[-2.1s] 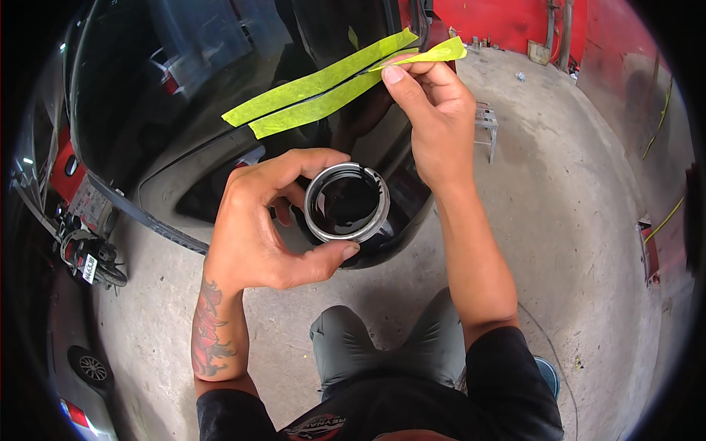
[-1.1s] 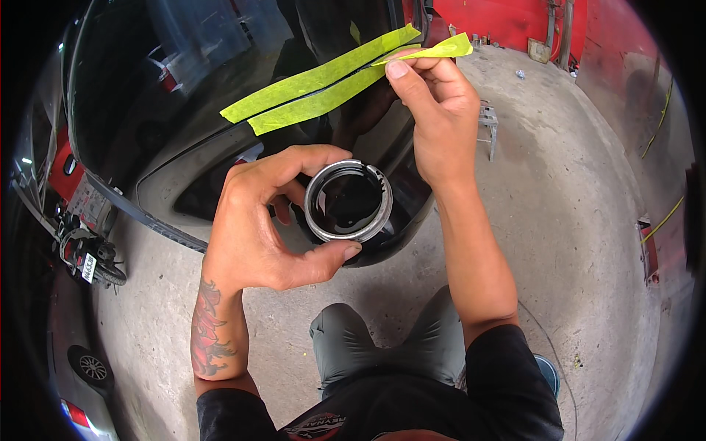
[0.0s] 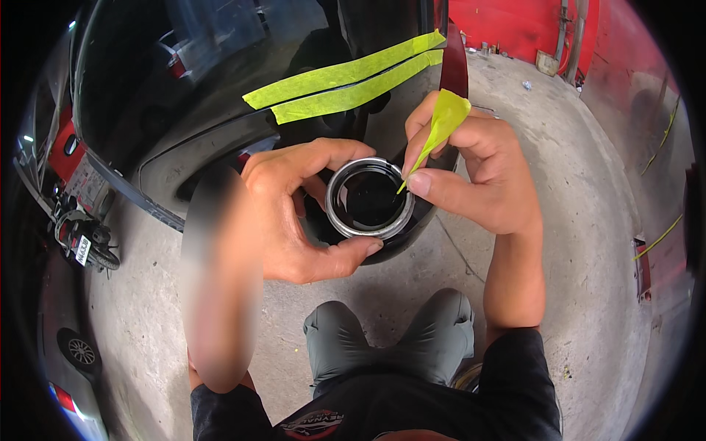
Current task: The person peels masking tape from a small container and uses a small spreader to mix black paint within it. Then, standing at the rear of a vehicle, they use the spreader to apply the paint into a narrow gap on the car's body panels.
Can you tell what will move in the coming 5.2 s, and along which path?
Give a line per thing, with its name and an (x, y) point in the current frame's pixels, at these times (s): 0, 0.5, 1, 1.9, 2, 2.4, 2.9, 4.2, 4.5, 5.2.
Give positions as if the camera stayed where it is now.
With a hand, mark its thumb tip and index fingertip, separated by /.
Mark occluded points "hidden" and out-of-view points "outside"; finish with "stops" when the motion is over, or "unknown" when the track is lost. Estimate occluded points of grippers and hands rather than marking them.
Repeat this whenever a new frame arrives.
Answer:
yellow rolled-tape spreader: (438, 132) (451, 123) (469, 54) (453, 50) (455, 50) stops
right hand: (410, 185)/(411, 168) (420, 169)/(423, 156) (428, 66)/(425, 64) (411, 60)/(409, 57) (413, 59)/(411, 56) stops

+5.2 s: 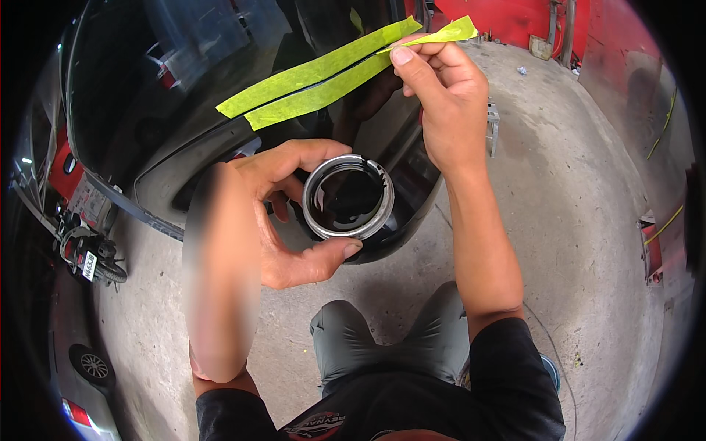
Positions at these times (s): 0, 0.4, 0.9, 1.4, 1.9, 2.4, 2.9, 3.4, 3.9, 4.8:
small jar of black paint: (349, 198) (348, 197) (346, 198) (345, 195) (339, 200) (337, 217) (335, 237) (338, 239) (340, 234) (342, 224)
yellow rolled-tape spreader: (438, 36) (441, 35) (439, 37) (435, 35) (448, 44) (451, 65) (458, 94) (461, 110) (435, 94) (467, 60)
left hand: (340, 242)/(343, 155) (340, 241)/(340, 156) (340, 242)/(340, 156) (337, 240)/(338, 154) (334, 243)/(335, 158) (332, 259)/(334, 173) (330, 276)/(333, 189) (332, 279)/(335, 192) (333, 277)/(338, 188) (333, 268)/(340, 176)
right hand: (393, 49)/(392, 47) (396, 47)/(394, 44) (398, 48)/(394, 45) (395, 46)/(392, 43) (409, 48)/(404, 45) (413, 73)/(410, 65) (414, 99)/(416, 87) (403, 114)/(411, 102) (388, 105)/(391, 88) (431, 73)/(426, 63)

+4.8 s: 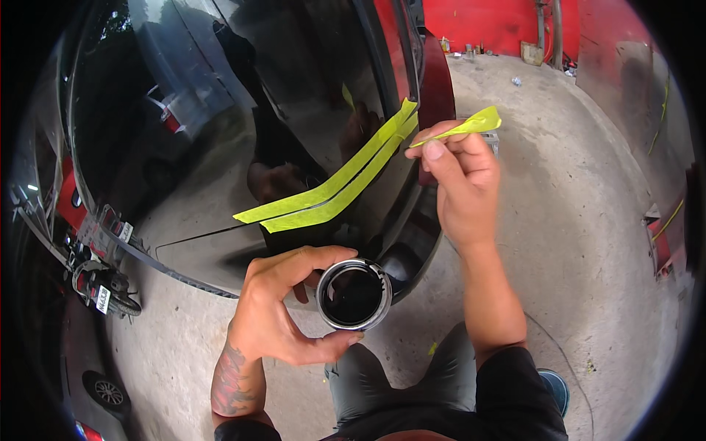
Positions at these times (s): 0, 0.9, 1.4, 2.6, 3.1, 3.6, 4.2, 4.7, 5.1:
small jar of black paint: (354, 294) (344, 282) (345, 282) (352, 272) (358, 270) (351, 271) stops
yellow rolled-tape spreader: (463, 128) (423, 126) (428, 124) (422, 207) (406, 216) (441, 114) (431, 119) stops
left hand: (349, 330)/(350, 253) (342, 321)/(340, 245) (342, 320)/(341, 245) (345, 314)/(343, 236) stops
right hand: (429, 146)/(424, 134) (386, 142)/(385, 135) (390, 138)/(388, 130) (391, 244)/(395, 231) (387, 253)/(389, 237) (406, 127)/(401, 121) (394, 130)/(390, 121) stops

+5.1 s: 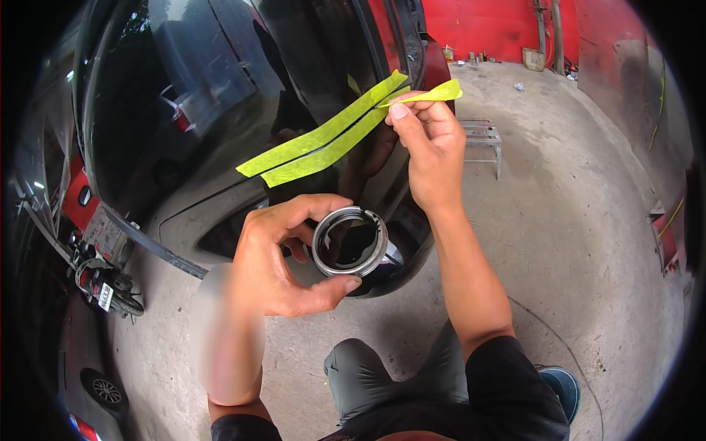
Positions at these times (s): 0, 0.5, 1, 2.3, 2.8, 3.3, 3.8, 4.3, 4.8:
small jar of black paint: (350, 243) (351, 242) (351, 242) (353, 242) (353, 242) (352, 242) (353, 242) (357, 239) (352, 257)
yellow rolled-tape spreader: (428, 96) (431, 97) (429, 97) hidden (426, 99) (430, 101) (435, 103) (464, 136) (443, 148)

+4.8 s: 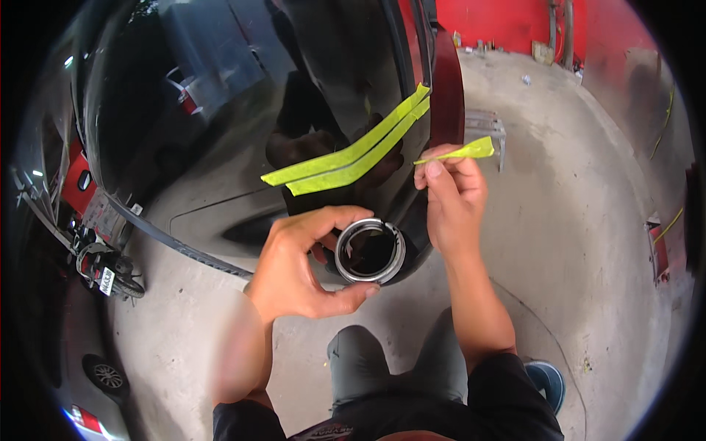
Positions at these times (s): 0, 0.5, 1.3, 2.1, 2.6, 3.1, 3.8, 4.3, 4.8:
small jar of black paint: (370, 251) (373, 280) (385, 290) (331, 305) (327, 300) (331, 304) (360, 287) (358, 285) (354, 282)
yellow rolled-tape spreader: (461, 152) (497, 282) (516, 251) (432, 164) (429, 165) (426, 165) (446, 300) (433, 306) (447, 297)
left hand: (364, 285)/(363, 217) (371, 309)/(375, 238) (376, 326)/(390, 239) (311, 337)/(334, 249) (319, 338)/(333, 251) (310, 334)/(336, 249) (354, 323)/(369, 234) (353, 321)/(370, 230) (349, 319)/(365, 230)
right hand: (427, 158)/(425, 151) (448, 280)/(457, 273) (451, 260)/(463, 251) (422, 162)/(414, 164) unknown

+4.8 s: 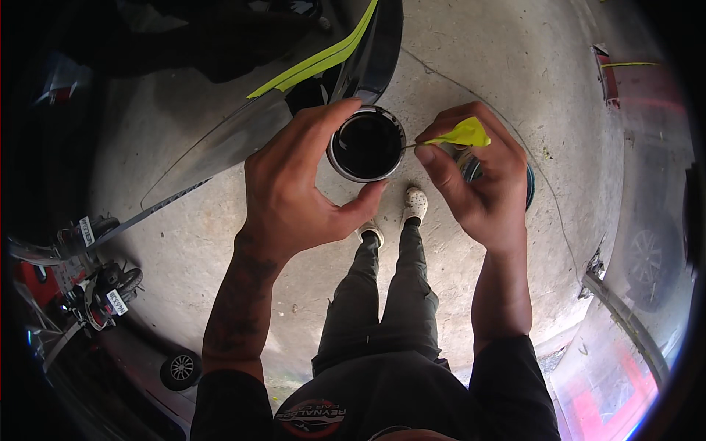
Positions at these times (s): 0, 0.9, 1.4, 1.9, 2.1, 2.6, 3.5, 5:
small jar of black paint: (366, 143) (314, 164) (300, 186) (305, 188) (308, 188) (309, 186) (313, 185) (321, 168)
yellow rolled-tape spreader: (455, 137) (414, 54) (418, 46) (417, 44) (420, 45) (417, 44) (423, 44) (447, 92)
left hand: (369, 173)/(364, 96) (325, 196)/(299, 118) (309, 218)/(280, 141) (314, 222)/(288, 143) (317, 223)/(292, 143) (318, 220)/(294, 141) (305, 217)/(289, 135) (319, 198)/(300, 121)
right hand: (419, 152)/(427, 136) (372, 52)/(366, 50) (374, 45)/(369, 48) (372, 45)/(366, 46) (375, 45)/(369, 46) (368, 46)/(364, 48) (378, 42)/(371, 43) (391, 96)/(395, 92)

